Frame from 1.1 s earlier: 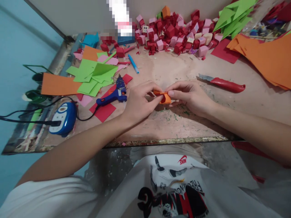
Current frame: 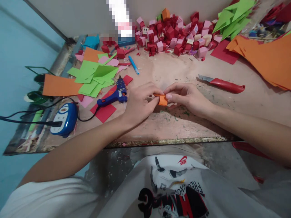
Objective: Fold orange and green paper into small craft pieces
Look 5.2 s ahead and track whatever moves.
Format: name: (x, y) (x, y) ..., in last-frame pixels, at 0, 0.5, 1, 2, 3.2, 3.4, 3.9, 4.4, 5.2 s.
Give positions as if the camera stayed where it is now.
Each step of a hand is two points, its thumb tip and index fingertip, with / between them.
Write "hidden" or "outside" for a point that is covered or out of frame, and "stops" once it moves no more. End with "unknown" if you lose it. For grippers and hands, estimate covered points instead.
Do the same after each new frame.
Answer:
small folded orange paper piece: (163, 100) (166, 99) (165, 102) (165, 101) (167, 98) (166, 99) (163, 100) (166, 101) (170, 97)
left hand: (157, 97)/(163, 99) (161, 98)/(167, 97) (166, 99)/(164, 100) (160, 97)/(167, 98) (162, 93)/(164, 96) (162, 93)/(164, 96) (162, 97)/(166, 96) (165, 99)/(169, 96) (165, 96)/(166, 92)
right hand: (162, 99)/(165, 96) (163, 95)/(167, 95) (162, 101)/(165, 98) (164, 97)/(167, 97) (166, 93)/(167, 92) (165, 96)/(167, 94) (163, 99)/(164, 100) (167, 104)/(164, 103) (167, 98)/(168, 99)

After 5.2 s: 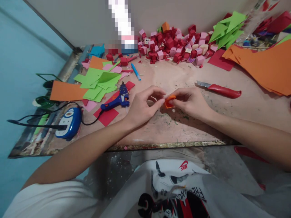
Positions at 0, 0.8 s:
left hand: (165, 101)/(166, 98) (170, 104)/(167, 102)

